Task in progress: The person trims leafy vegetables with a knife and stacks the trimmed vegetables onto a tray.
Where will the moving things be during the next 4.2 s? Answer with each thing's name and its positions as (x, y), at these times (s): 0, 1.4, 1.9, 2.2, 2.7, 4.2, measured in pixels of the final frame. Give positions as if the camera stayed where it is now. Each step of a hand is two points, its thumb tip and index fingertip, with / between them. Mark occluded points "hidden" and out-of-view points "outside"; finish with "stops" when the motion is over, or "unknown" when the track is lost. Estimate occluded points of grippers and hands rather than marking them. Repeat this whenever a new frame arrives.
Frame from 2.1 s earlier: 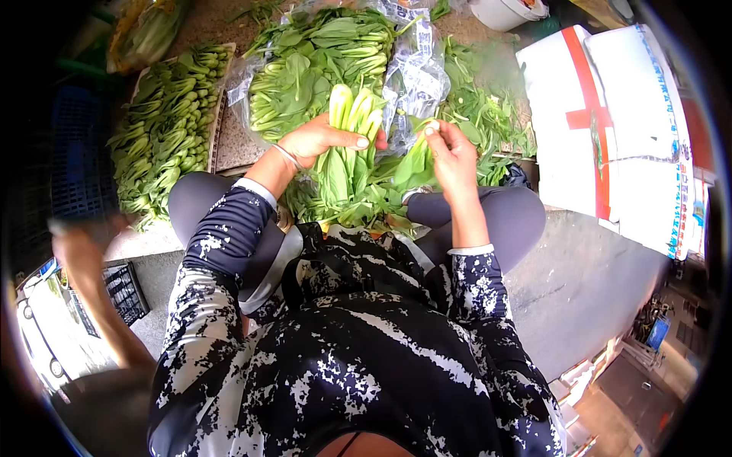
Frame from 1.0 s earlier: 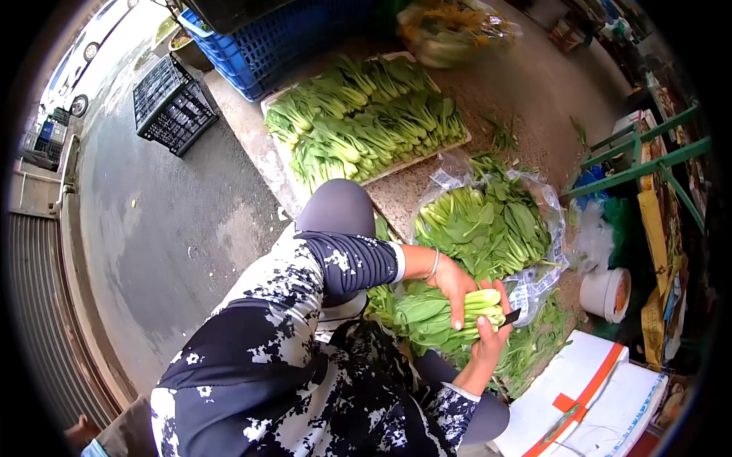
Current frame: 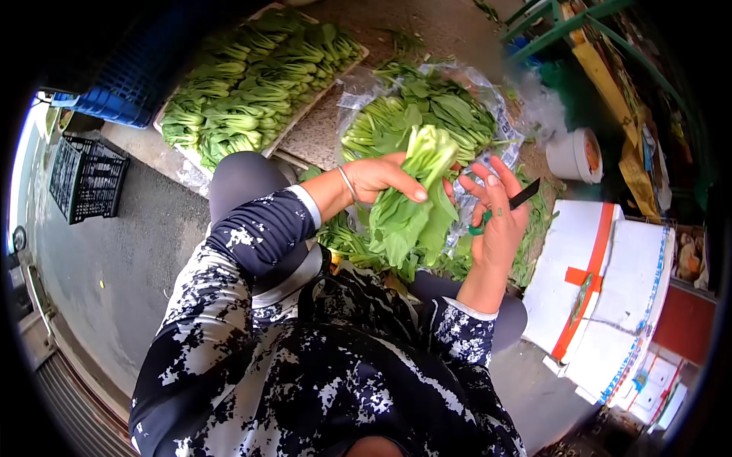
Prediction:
small knife with black blade and green handle: (517, 199) (441, 289) (442, 279) (434, 261) (396, 248) (401, 231)
bunch of bok choy: (417, 189) (429, 164) (407, 210) (299, 227) (164, 180) (254, 35)
left hand: (425, 200)/(455, 169) (426, 142)/(449, 144) (404, 189)/(427, 179) (292, 243)/(344, 176) (151, 162)/(165, 134) (234, 54)/(263, 21)
right hand: (494, 174)/(494, 161) (425, 274)/(434, 273) (433, 278)/(441, 273) (428, 263)/(434, 255) (393, 256)/(397, 242) (393, 233)/(397, 225)

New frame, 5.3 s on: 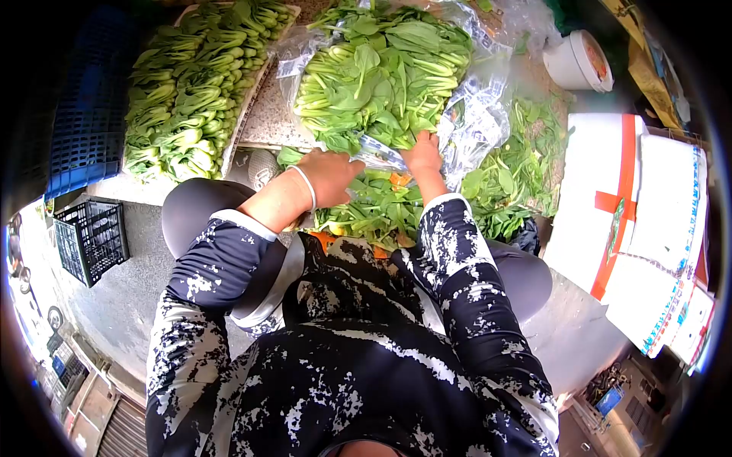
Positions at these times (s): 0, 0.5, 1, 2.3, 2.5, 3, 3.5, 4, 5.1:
small knife with black blade and green handle: hidden (429, 133) (466, 140) (449, 197) (442, 190) (439, 205) (435, 197) (428, 196) (484, 204)
bunch of bok choy: (403, 128) (403, 126) (409, 133) (388, 186) (385, 186) (383, 200) (390, 183) (385, 186) (375, 152)
left hand: (342, 200)/(359, 166) (344, 199)/(360, 166) (345, 197)/(360, 163) (405, 203)/(420, 169) (400, 207)/(421, 172) (385, 226)/(409, 200) (390, 199)/(399, 182) (384, 203)/(394, 185) (390, 168)/(371, 147)
right hand: (401, 152)/(421, 136) (404, 144)/(420, 132) (439, 130)/(447, 134) (454, 211)/(461, 171) (445, 204)/(458, 166) (442, 216)/(440, 193) (431, 209)/(445, 172) (427, 204)/(422, 176) (461, 196)/(465, 187)

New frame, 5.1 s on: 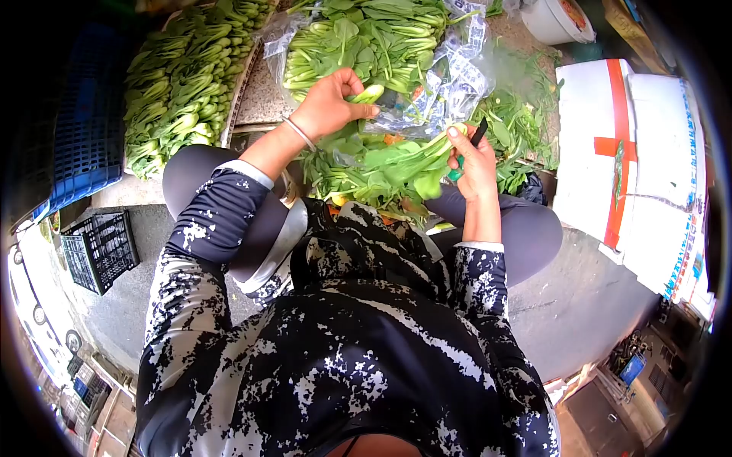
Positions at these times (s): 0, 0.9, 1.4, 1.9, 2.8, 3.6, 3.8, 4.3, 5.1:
small knife with black blade and green handle: (476, 137) hidden hidden (429, 85) (471, 109) (435, 130) (433, 139) (445, 124) (434, 108)
bunch of bok choy: (361, 101) (347, 116) (359, 113) (354, 112) (373, 112) (385, 129) (382, 136) (387, 122) (388, 122)
left hand: (377, 112)/(357, 97) (365, 111)/(359, 102) (366, 125)/(364, 102) (356, 123)/(355, 98) (372, 126)/(373, 100) (398, 145)/(407, 118) (397, 154)/(408, 126) (400, 144)/(400, 109) (392, 129)/(393, 109)
right hand: (450, 130)/(454, 125) (419, 147)/(426, 137) (408, 78)/(403, 81) (397, 75)/(409, 81) (440, 108)/(451, 110) (438, 126)/(426, 117) (440, 141)/(429, 136) (426, 116)/(422, 106) (419, 119)/(419, 117)

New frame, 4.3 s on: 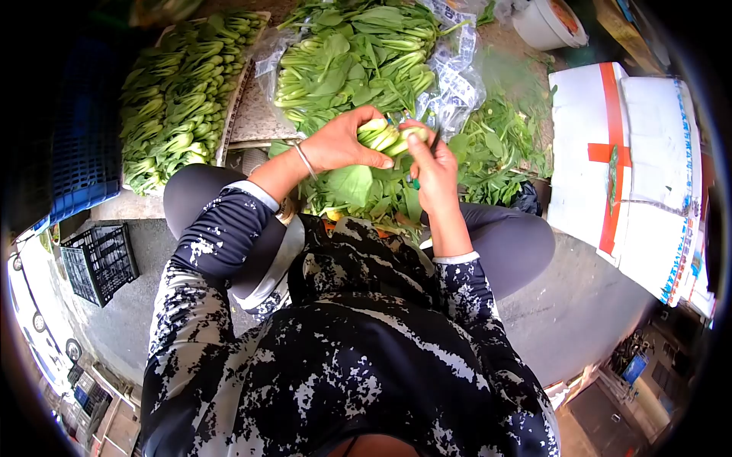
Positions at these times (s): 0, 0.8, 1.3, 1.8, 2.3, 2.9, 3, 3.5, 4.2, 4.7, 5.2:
small knife with black blade and green handle: (432, 144) (421, 128) (414, 119) (424, 103) (449, 131) (416, 129) (420, 131) (416, 141) (423, 123) (410, 109) (440, 96)
bunch of bok choy: (375, 144) (376, 143) (370, 151) (360, 147) (372, 150) (362, 143) (359, 139) (360, 144) (355, 144) (349, 139) (344, 131)
left hand: (388, 166)/(388, 129) (381, 150)/(381, 130) (391, 162)/(387, 128) (379, 162)/(375, 139) (383, 170)/(385, 141) (382, 151)/(381, 122) (380, 148)/(378, 120) (379, 149)/(381, 130) (375, 149)/(378, 129) (368, 147)/(368, 124) (363, 136)/(365, 116)
right hand: (413, 137)/(409, 125) (407, 139)/(407, 137) (409, 109)/(384, 109) (405, 107)/(417, 102) (429, 122)/(417, 124) (420, 128)/(411, 122) (420, 128)/(415, 125) (398, 140)/(406, 131) (393, 126)/(392, 117) (389, 104)/(384, 109) (419, 97)/(424, 96)

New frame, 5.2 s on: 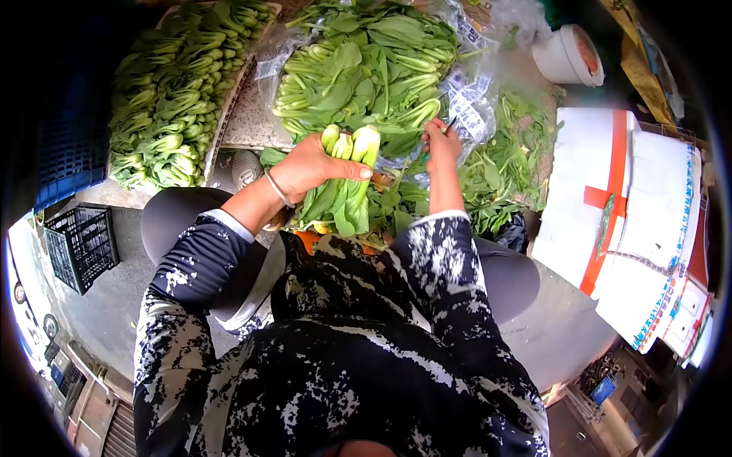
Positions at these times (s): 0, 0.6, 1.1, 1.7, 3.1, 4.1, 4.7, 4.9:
small knife with black blade and green handle: (448, 127) (451, 199) (406, 193) (423, 202) (425, 179) (426, 197) (447, 114) (448, 122)
bunch of bok choy: (347, 167) (356, 189) (361, 211) (357, 214) (372, 197) (368, 212) (345, 189) (347, 178)
left hand: (367, 177)/(371, 151) (369, 213)/(384, 178) (354, 238)/(369, 206) (352, 239)/(369, 210) (375, 226)/(396, 188) (363, 241)/(385, 207) (354, 206)/(370, 164) (359, 194)/(372, 143)
right hand: (427, 125)/(432, 124) (435, 196)/(449, 191) (406, 200)/(403, 176) (396, 202)/(396, 188) (424, 180)/(423, 164) (403, 194)/(400, 181) (428, 110)/(428, 112) (429, 79)/(432, 87)

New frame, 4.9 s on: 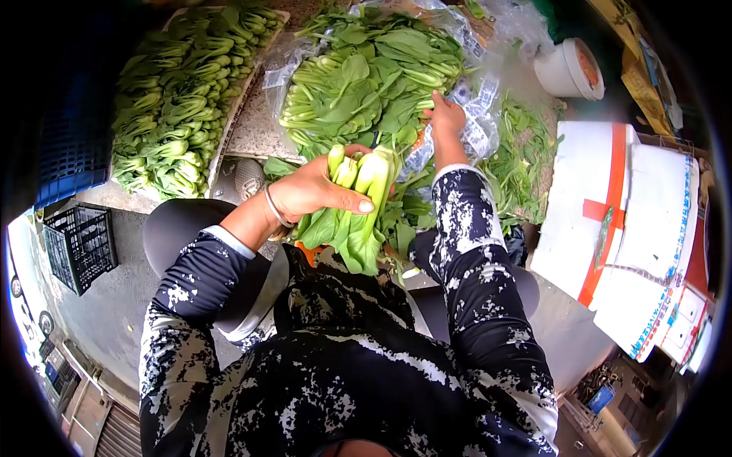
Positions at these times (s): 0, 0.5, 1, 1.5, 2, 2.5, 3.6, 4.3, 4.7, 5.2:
small knife with black blade and green handle: (454, 138) (459, 164) (464, 202) (428, 216) (425, 225) (448, 223) (450, 202) (444, 189) (439, 218) (377, 187)
bunch of bok choy: (357, 194) (362, 193) (375, 228) (369, 233) (367, 245) (368, 242) (367, 216) (360, 214) (372, 169) (369, 150)
left hand: (369, 211)/(382, 159) (375, 219)/(383, 171) (369, 256)/(403, 195) (363, 264)/(400, 194) (359, 278)/(400, 223) (358, 275)/(399, 217) (373, 243)/(399, 183) (374, 249)/(393, 183) (380, 197)/(377, 122) (383, 182)/(361, 102)
right hand: (435, 94)/(437, 102) (440, 136)/(445, 137) (434, 203)/(435, 190) (420, 228)/(426, 194) (421, 238)/(421, 204) (430, 225)/(430, 195) (424, 213)/(435, 200) (405, 191)/(402, 168) (438, 192)/(433, 163) (371, 199)/(377, 160)

